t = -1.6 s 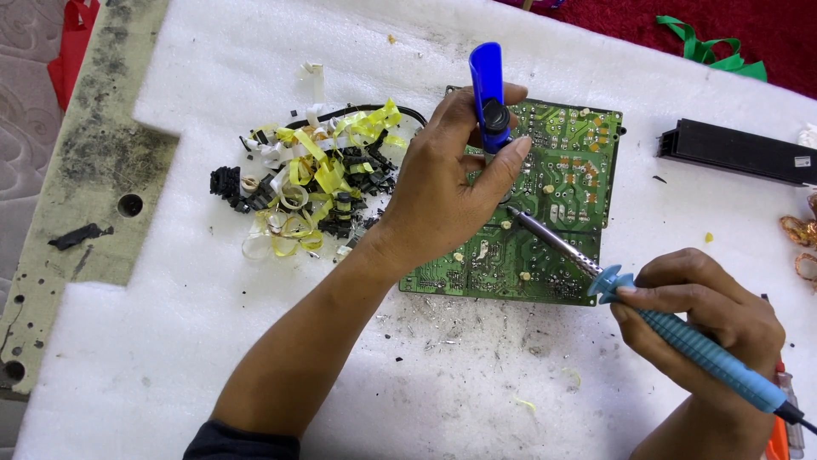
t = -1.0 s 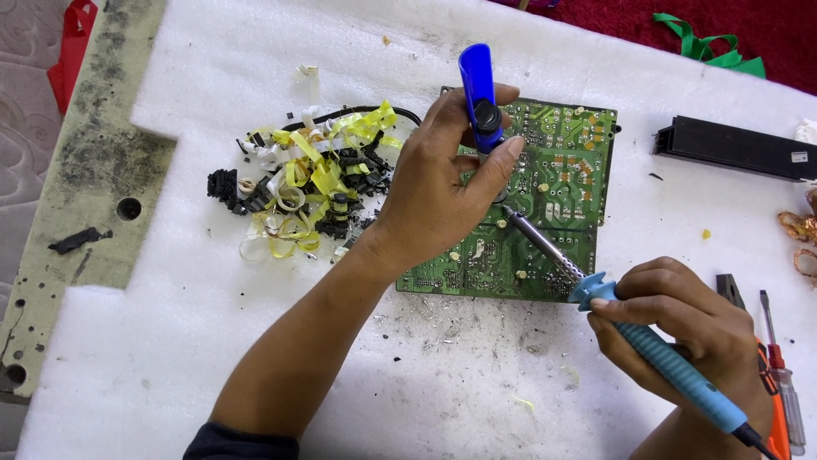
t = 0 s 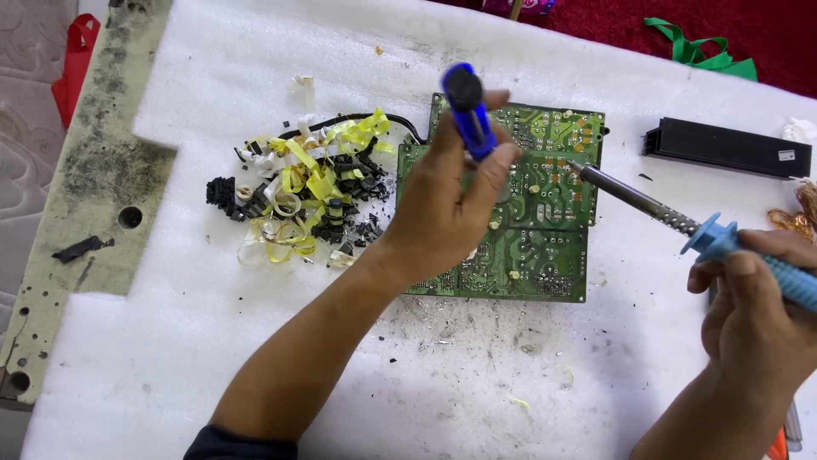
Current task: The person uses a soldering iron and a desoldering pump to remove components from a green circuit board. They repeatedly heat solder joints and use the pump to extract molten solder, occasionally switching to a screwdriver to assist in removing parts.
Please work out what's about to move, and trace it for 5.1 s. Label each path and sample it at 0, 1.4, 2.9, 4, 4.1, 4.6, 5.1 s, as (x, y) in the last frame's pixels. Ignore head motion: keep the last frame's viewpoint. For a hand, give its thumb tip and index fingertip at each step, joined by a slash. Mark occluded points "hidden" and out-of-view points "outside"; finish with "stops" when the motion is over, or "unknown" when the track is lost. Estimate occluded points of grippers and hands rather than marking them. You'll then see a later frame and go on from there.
blue and silver desoldering pump: (477, 135) (400, 114) (425, 108) (416, 101) (409, 98) (328, 82) (348, 81)
light blue soldering iron: (728, 248) (651, 225) (658, 237) (682, 229) (688, 220) (663, 214) (689, 209)
left hand: (507, 154)/(502, 102) (425, 115)/(405, 64) (452, 114)/(435, 59) (446, 110)/(426, 58) (438, 104)/(419, 56) (323, 68)/(322, 31) (362, 74)/(361, 38)
right hand: (742, 252)/(743, 248) (667, 221)/(659, 215) (674, 221)/(661, 227) (729, 208)/(698, 215) (732, 207)/(697, 210) (671, 211)/(672, 200) (715, 200)/(692, 196)

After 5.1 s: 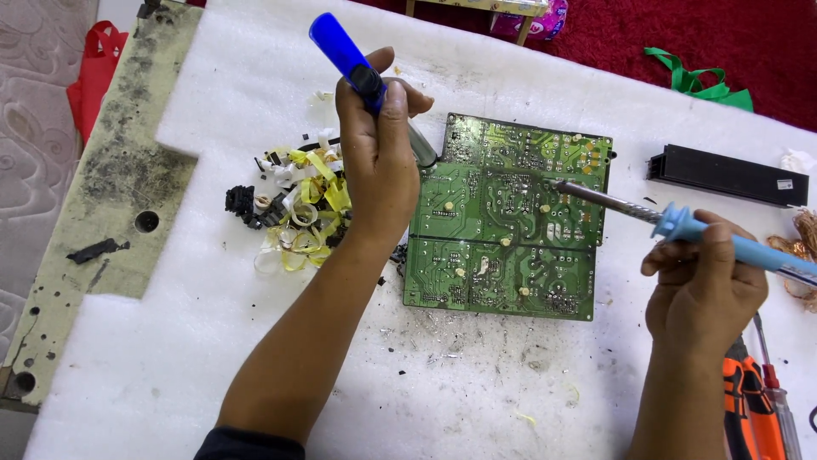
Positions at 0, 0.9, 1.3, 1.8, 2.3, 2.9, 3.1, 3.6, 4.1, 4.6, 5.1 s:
blue and silver desoldering pump: (377, 98) (370, 100) (362, 97) (365, 97) (382, 100) (400, 106) (398, 106) (403, 104) (410, 109) (417, 115) (416, 114)
light blue soldering iron: (693, 231) (640, 236) (725, 218) (787, 230) (747, 221) (743, 228) (750, 229) (750, 222) (739, 219) stops
screwdriver with clear handle and red collar: (774, 386) (774, 386) (774, 386) (774, 386) (774, 386) (774, 386) (774, 386) (774, 386) (774, 386) (776, 387) (807, 405)
left hand: (391, 92)/(391, 59) (385, 93)/(378, 56) (379, 91)/(372, 54) (382, 91)/(377, 55) (403, 96)/(389, 53) (422, 105)/(411, 63) (419, 105)/(411, 65) (425, 104)/(414, 61) (427, 110)/(420, 68) (433, 115)/(428, 69) (434, 115)/(425, 64)
right hand: (719, 224)/(696, 219) (674, 240)/(655, 226) (749, 230)/(728, 209) (811, 258)/(767, 234) (780, 264)/(726, 220) (775, 273)/(727, 227) (776, 232)/(740, 234) (728, 254)/(743, 250) (780, 322)/(791, 336) (759, 389)/(773, 381) (789, 383)/(774, 364)

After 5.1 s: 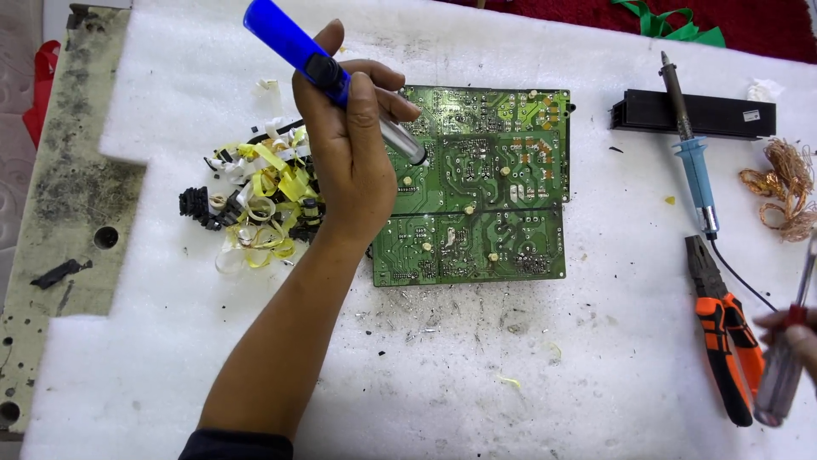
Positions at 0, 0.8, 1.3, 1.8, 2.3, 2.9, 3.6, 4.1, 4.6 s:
blue and silver desoldering pump: (338, 87) (386, 112) (430, 119) (405, 163) (399, 146) (390, 132) (489, 230) (466, 190) (509, 189)
screwdriver with clear handle and red collar: (789, 335) (686, 166) (636, 190) (647, 180) (617, 180) (644, 172) (549, 199) (422, 156) (434, 171)
left hand: (356, 85)/(338, 32) (404, 110)/(384, 60) (452, 127)/(438, 74) (425, 175)/(412, 130) (421, 159)/(407, 108) (408, 145)/(400, 99) (506, 262)/(515, 210) (479, 218)/(474, 161) (473, 205)/(473, 155)
right hand: (774, 316)/(759, 299) (652, 169)/(634, 147) (573, 189)/(590, 180) (620, 166)/(631, 163) (626, 177)/(613, 162) (655, 159)/(638, 159) (530, 203)/(533, 175) (485, 234)/(471, 174) (479, 211)/(501, 177)

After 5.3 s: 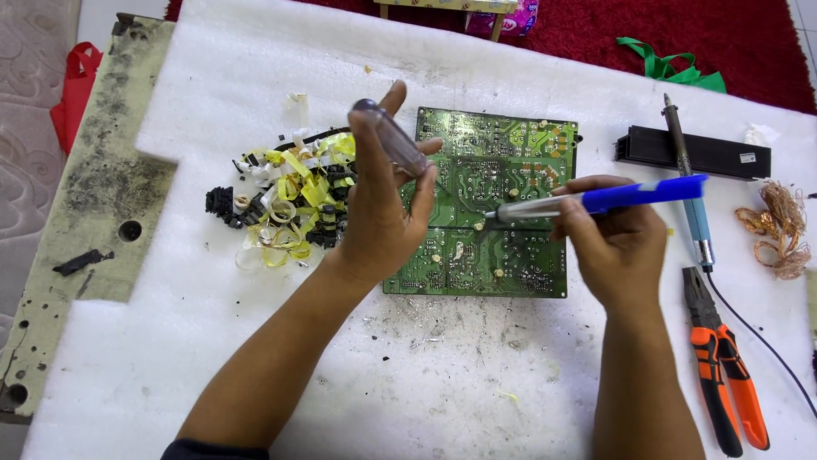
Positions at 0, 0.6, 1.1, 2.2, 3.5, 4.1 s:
blue and silver desoldering pump: (590, 202) (595, 212) (529, 253) (590, 214) (577, 204) (607, 191)
screwdriver with clear handle and red collar: (411, 158) (431, 166) (434, 172) (405, 146) (429, 155) (433, 155)
left hand: (432, 170)/(363, 126) (450, 189)/(373, 110) (455, 185)/(347, 106) (429, 157)/(367, 81) (446, 180)/(412, 108) (446, 180)/(417, 108)
right hand: (563, 202)/(570, 189) (569, 206)/(574, 199) (496, 234)/(508, 216) (565, 213)/(561, 195) (570, 186)/(568, 188) (614, 170)/(611, 169)

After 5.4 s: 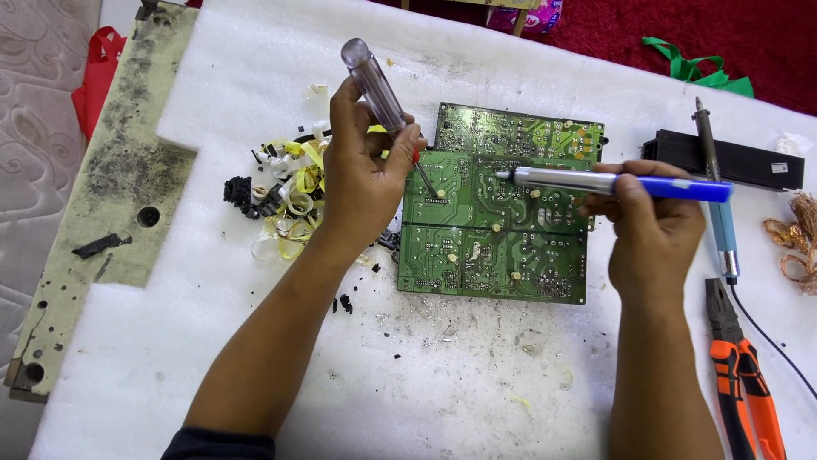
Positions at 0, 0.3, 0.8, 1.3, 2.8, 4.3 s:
blue and silver desoldering pump: (613, 184) (625, 185) (626, 182) (622, 192) (755, 188) (735, 182)
screwdriver with clear handle and red collar: (398, 128) (395, 125) (435, 159) (438, 160) (440, 161) (444, 162)
left hand: (415, 132)/(371, 77) (409, 125)/(378, 104) (441, 156)/(408, 128) (451, 167)/(424, 139) (462, 173)/(426, 126) (465, 175)/(431, 130)
right hand: (623, 177)/(626, 167) (645, 166)/(641, 171) (645, 162)/(644, 170) (614, 186)/(630, 171) (804, 176)/(757, 159) (719, 172)/(754, 138)

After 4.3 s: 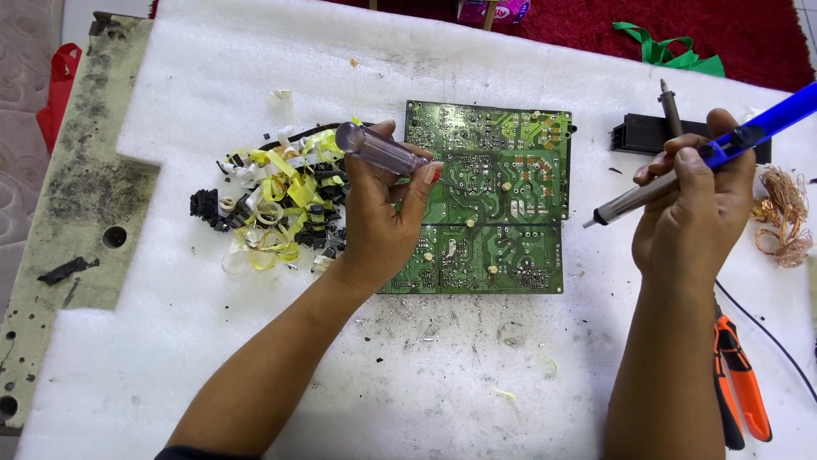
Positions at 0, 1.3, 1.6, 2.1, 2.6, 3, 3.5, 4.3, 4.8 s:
blue and silver desoldering pump: (700, 162) (628, 198) (614, 187) (617, 184) (616, 178) (618, 176) (616, 181) (647, 180) (665, 201)
screwdriver with clear handle and red collar: (408, 162) (437, 184) (437, 183) (438, 184) (445, 190) (441, 189) (448, 194) (449, 195) (453, 199)
left hand: (431, 174)/(392, 130) (455, 196)/(428, 147) (454, 197)/(428, 148) (454, 196)/(430, 149) (458, 202)/(435, 154) (459, 203)/(435, 156) (464, 208)/(439, 159) (465, 209)/(443, 163) (468, 214)/(446, 168)
right hand: (683, 154)/(714, 118) (634, 177)/(619, 170) (589, 186)/(599, 165) (577, 179)/(595, 167) (579, 172)/(594, 160) (592, 168)/(602, 156) (702, 172)/(598, 177) (639, 162)/(635, 158) (787, 219)/(651, 217)

